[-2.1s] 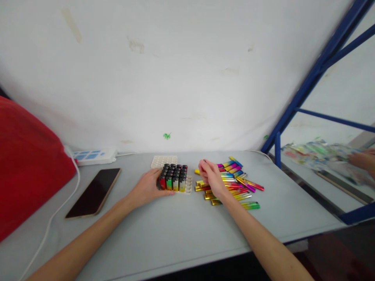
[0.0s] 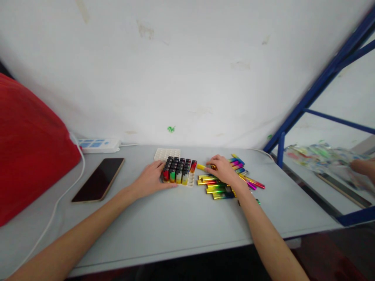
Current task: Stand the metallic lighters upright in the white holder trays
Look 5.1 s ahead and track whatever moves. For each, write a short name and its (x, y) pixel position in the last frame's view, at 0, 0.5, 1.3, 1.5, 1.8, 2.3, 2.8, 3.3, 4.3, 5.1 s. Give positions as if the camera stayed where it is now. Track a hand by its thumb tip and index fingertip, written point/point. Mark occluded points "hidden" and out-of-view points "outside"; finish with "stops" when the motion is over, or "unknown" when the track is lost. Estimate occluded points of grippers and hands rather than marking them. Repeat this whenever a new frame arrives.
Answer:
silver and gold lighter: (206, 169) (209, 157) (210, 160) (209, 162) (208, 162) (198, 171) (193, 169) stops
magenta and gold lighter: hidden hidden hidden hidden hidden (218, 162) (218, 162) (218, 162) (211, 154) (206, 164)
right hand: (205, 167)/(206, 165) (208, 154)/(208, 155) (204, 157)/(210, 170) (203, 161)/(209, 173) (202, 160)/(209, 171) (195, 167)/(202, 175) (191, 173)/(195, 171) (221, 160)/(216, 158) (212, 146)/(210, 148) (199, 161)/(205, 172)

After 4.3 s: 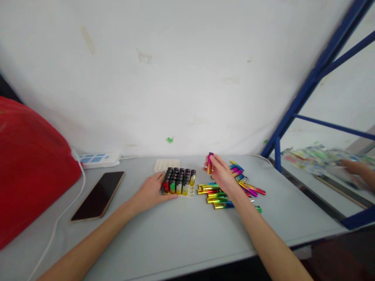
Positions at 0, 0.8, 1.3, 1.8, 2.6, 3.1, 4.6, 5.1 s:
magenta and gold lighter: (210, 163) (206, 174) (204, 170) (197, 181) (193, 180) stops
green and gold lighter: hidden hidden hidden hidden (204, 176) (203, 164) (203, 172) (204, 171)
right hand: (210, 156)/(208, 157) (199, 171)/(205, 181) (199, 169)/(202, 177) (193, 179)/(199, 185) (214, 176)/(212, 173) (205, 168)/(204, 167) (199, 163)/(203, 177) (201, 163)/(205, 177)

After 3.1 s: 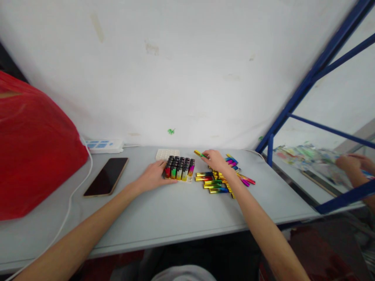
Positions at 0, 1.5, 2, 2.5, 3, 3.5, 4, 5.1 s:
green and gold lighter: (202, 155) (202, 160) (204, 159) (207, 159) (199, 167) stops
blue and gold lighter: hidden hidden hidden (205, 173) (205, 173) (205, 173) (203, 168) (204, 163)
right hand: (203, 159)/(202, 158) (198, 153)/(201, 166) (200, 153)/(203, 165) (201, 154)/(198, 160) (192, 168)/(193, 169) (201, 166)/(202, 168) (207, 168)/(206, 167) (196, 160)/(204, 170)

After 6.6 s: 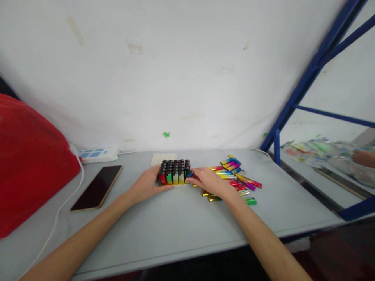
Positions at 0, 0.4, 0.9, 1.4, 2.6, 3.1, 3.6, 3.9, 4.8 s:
white holder tray full of lighters: (175, 176) (175, 174) (185, 172) (198, 158) stops
mostly empty white holder tray: (163, 158) (163, 158) (163, 158) (163, 158) (187, 176) (187, 176) (187, 180) stops
blue and gold lighter: (189, 175) (186, 175) (207, 155) stops
blue and gold lighter: hidden hidden hidden (224, 162) (221, 153) (210, 155) (207, 162) (205, 165) (181, 166)
left hand: (173, 186)/(169, 170) (173, 185)/(169, 170) (181, 182)/(175, 162) (196, 165)/(187, 156) (183, 184)/(181, 175) (181, 186)/(178, 171) (179, 190)/(176, 171) (179, 190)/(175, 171) (180, 191)/(178, 172)
right hand: (186, 180)/(191, 180) (184, 182)/(191, 179) (214, 160)/(218, 155) (216, 165)/(219, 162) (220, 152)/(218, 151) (208, 149)/(206, 156) unknown

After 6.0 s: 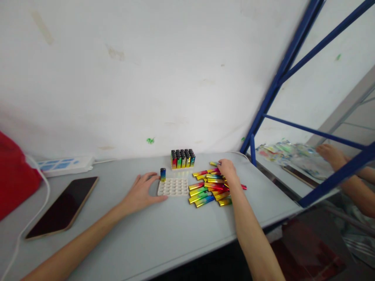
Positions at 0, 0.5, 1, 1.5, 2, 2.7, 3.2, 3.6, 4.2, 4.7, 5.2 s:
blue and gold lighter: (216, 164) (205, 154) (186, 165) (187, 169) (184, 171) (167, 177) (163, 176) stops
red and gold lighter: hidden hidden hidden hidden hidden (200, 174) (200, 174) (200, 174) (199, 173) (189, 161) (180, 164)
right hand: (218, 165)/(216, 165) (205, 153)/(207, 149) (183, 161)/(182, 165) (179, 167)/(188, 176) (178, 169)/(185, 177) (165, 176)/(170, 181) (159, 182)/(166, 179) (169, 176)/(173, 175) (199, 174)/(199, 174) (192, 162)/(192, 161) (178, 162)/(176, 166)

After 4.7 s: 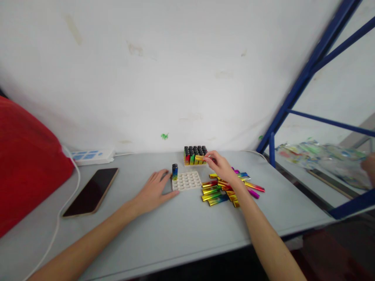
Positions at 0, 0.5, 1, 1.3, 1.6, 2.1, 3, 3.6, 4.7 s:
red and gold lighter: (203, 158) (193, 160) (194, 170) (193, 170) (190, 167) (181, 176) (175, 177) stops
red and gold lighter: hidden hidden (216, 176) (216, 176) (216, 176) (216, 176) (213, 174) (206, 162) (191, 174)
right hand: (205, 158)/(205, 158) (192, 158)/(190, 161) (186, 167)/(194, 178) (186, 170)/(193, 178) (184, 167)/(187, 174) (177, 176)/(180, 181) (205, 176)/(204, 176) (204, 166)/(203, 163) (182, 171)/(191, 181)

